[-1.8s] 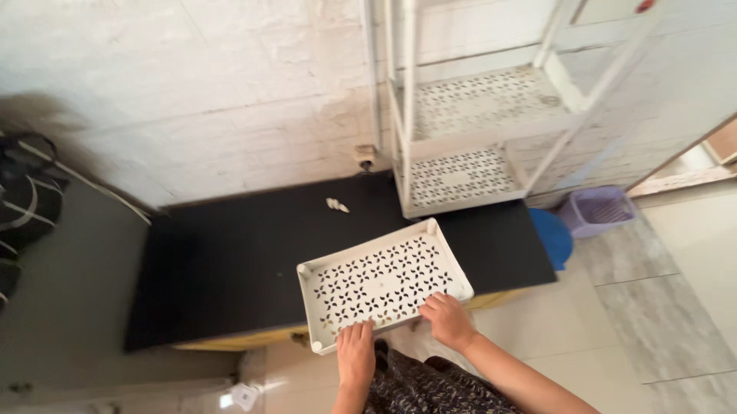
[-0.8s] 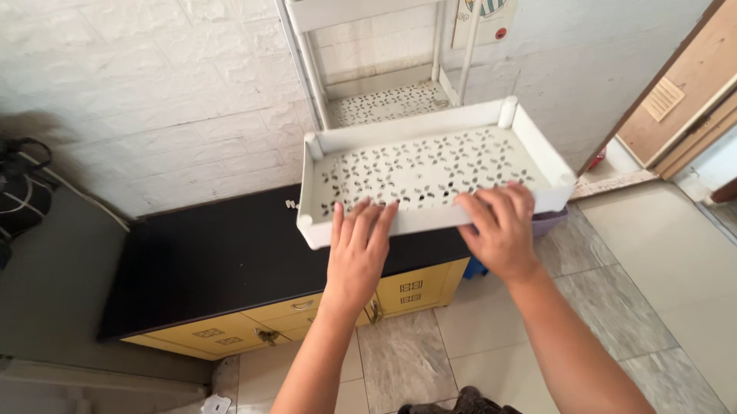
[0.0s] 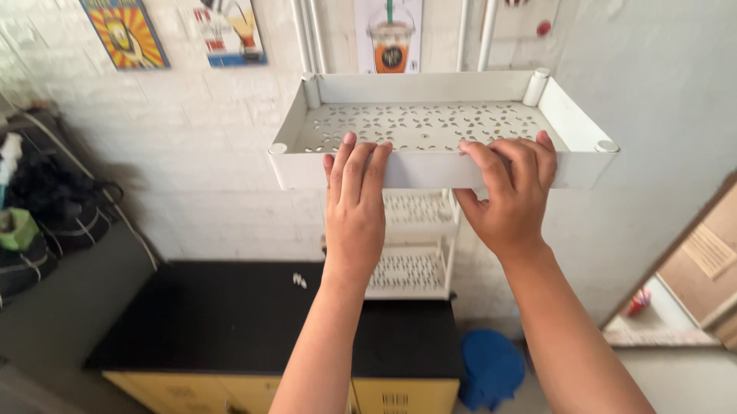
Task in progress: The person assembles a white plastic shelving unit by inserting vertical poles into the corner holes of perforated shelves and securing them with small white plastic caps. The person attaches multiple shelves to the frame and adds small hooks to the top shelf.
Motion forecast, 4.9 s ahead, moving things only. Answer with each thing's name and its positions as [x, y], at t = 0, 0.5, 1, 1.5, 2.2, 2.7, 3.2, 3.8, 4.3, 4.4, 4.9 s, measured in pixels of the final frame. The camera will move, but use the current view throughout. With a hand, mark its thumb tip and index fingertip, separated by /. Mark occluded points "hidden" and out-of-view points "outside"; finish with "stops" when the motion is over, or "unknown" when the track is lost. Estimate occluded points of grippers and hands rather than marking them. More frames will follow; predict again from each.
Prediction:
white perforated shelf tray: [435, 130] [366, 26] outside outside outside outside stops
left hand: [371, 178]/[383, 142] [326, 81]/[329, 41] [331, 16]/outside outside outside outside outside outside outside outside outside
right hand: [458, 171]/[465, 148] [410, 76]/[414, 48] [405, 18]/outside outside outside outside outside outside outside outside outside

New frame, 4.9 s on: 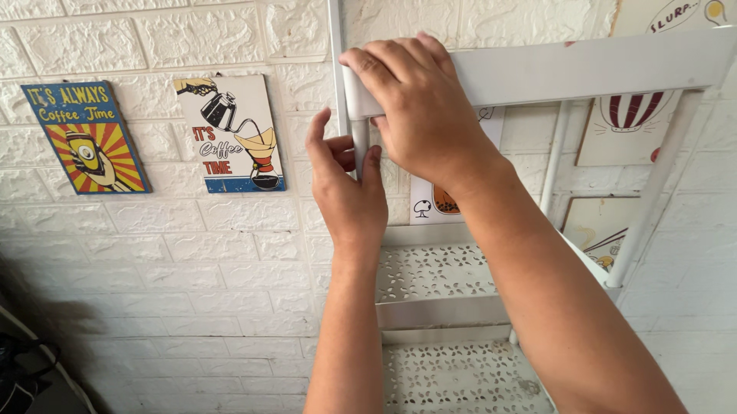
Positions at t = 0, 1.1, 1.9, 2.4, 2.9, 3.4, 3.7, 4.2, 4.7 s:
white perforated shelf tray: [530, 72] [556, 64] [598, 62] [599, 63] [605, 63] [595, 67] [568, 69] [541, 74] [608, 70]
white plastic shelving unit: [455, 305] [455, 305] [455, 305] [455, 305] [455, 305] [455, 305] [455, 305] [434, 295] [442, 297]
left hand: [373, 150]/[336, 116] [587, 112]/[602, 52] [660, 92]/outside [669, 86]/outside [681, 89]/outside [657, 94]/[728, 29] [624, 149]/[658, 97] [602, 305]/[611, 278] [602, 341]/[617, 333]
right hand: [372, 109]/[348, 55] [597, 104]/[616, 31] [672, 129]/[664, 119] [670, 129]/[659, 119] outside outside [656, 174]/[634, 159] [633, 225]/[614, 221] [655, 268]/[641, 264]

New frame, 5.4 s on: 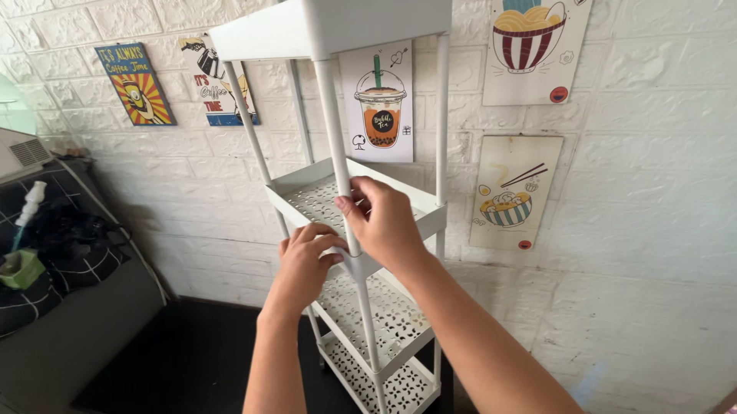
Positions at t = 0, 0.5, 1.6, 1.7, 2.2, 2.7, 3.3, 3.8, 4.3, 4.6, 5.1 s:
white perforated shelf tray: [328, 25] [346, 12] [344, 17] [344, 26] [357, 5] [341, 29] [338, 13] [354, 9] [351, 27] [323, 19] [248, 18]
white plastic shelving unit: [363, 236] [396, 236] [413, 182] [410, 188] [386, 190] [362, 223] [367, 219] [349, 201] [357, 210] [353, 212] [322, 210]
left hand: [342, 260]/[346, 250] [389, 180]/[409, 163] [410, 15]/outside [407, 28]/outside [401, 229]/[413, 201] [316, 253]/[318, 220] [353, 224]/[355, 213] [340, 209]/[339, 193] [271, 217]/[282, 195] [264, 222]/[273, 204] [239, 230]/[244, 206]
right hand: [334, 201]/[341, 192] [429, 122]/[427, 121] [415, 73]/[399, 71] [413, 78]/[402, 70] [408, 208]/[405, 178] [357, 242]/[373, 211] [427, 211]/[443, 185] [424, 192]/[437, 176] [284, 219]/[287, 203] [295, 220]/[296, 213] [268, 230]/[270, 218]

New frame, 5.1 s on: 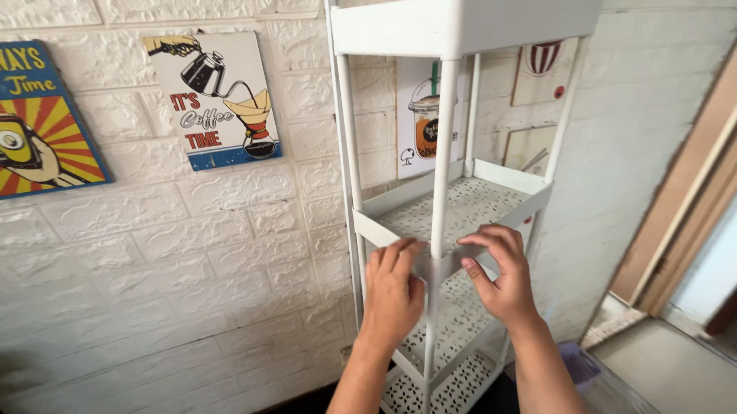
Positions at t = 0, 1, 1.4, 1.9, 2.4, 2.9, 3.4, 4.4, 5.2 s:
white perforated shelf tray: [461, 25] [436, 29] [436, 29] [454, 51] [472, 52] [475, 40] stops
white plastic shelving unit: [449, 230] [446, 241] [446, 241] [425, 233] [412, 227] [426, 215] [426, 215] [463, 230] [466, 227]
left hand: [409, 279]/[420, 245] [354, 164]/[355, 142] [354, 112]/[349, 96] [362, 89]/[373, 103] [365, 91]/[375, 99] [375, 198]/[372, 182] [482, 306]/[479, 298] [420, 256]/[437, 228] [455, 336]/[463, 311]
right hand: [460, 261]/[461, 247] [370, 167]/[366, 156] [349, 107]/[340, 92] [355, 61]/[342, 21] [355, 86]/[347, 21] [337, 179]/[337, 144] [470, 261]/[470, 243] [510, 232]/[517, 208] [502, 303]/[505, 291]

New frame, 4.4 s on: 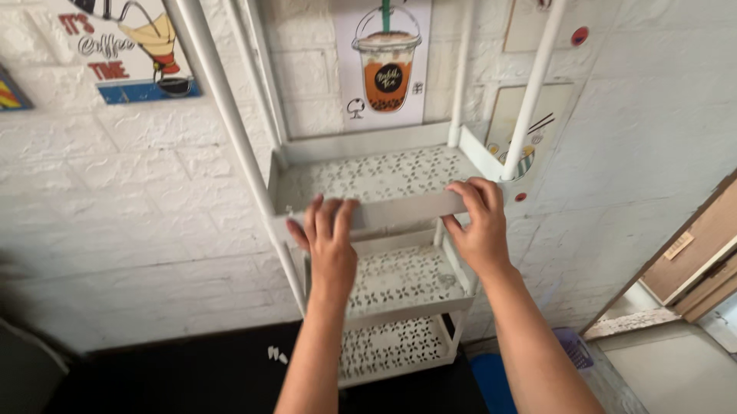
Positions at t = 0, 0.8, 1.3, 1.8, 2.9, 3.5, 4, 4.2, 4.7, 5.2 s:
small white plastic hook: [282, 359] [282, 359] [282, 359] [282, 359] [277, 378] [360, 328] [365, 190] [360, 135] [330, 23] outside
left hand: [334, 228]/[354, 201] [350, 319]/[361, 296] outside outside [273, 381]/[274, 376] [352, 341]/[349, 329] [352, 212]/[349, 193] [352, 149]/[347, 128] [322, 35]/[314, 15] outside
right hand: [444, 216]/[452, 190] [407, 295]/[410, 283] outside/[298, 413] [277, 389]/[277, 376] [274, 391]/[271, 371] [364, 338]/[360, 323] [371, 207]/[372, 185] [368, 146]/[365, 118] [337, 23]/outside outside

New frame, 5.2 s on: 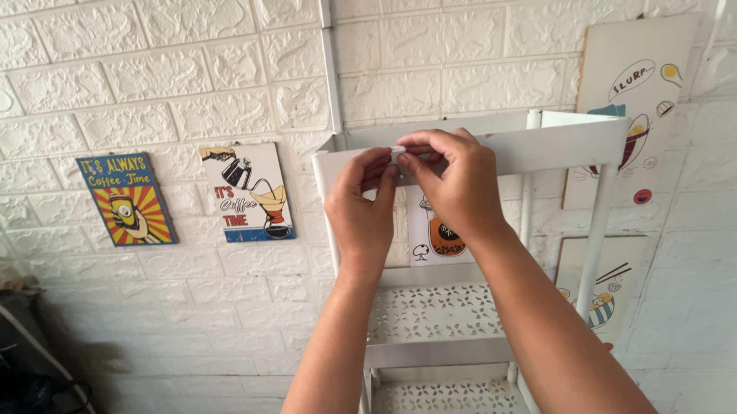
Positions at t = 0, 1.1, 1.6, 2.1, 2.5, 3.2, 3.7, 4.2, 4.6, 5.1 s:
left hand: [392, 166]/[384, 149] [384, 157]/[384, 134] [375, 180]/[384, 145] outside outside outside outside outside outside outside
right hand: [402, 156]/[402, 140] [394, 140]/[397, 134] [408, 155]/[401, 138] outside outside outside outside outside outside outside/[500, 413]

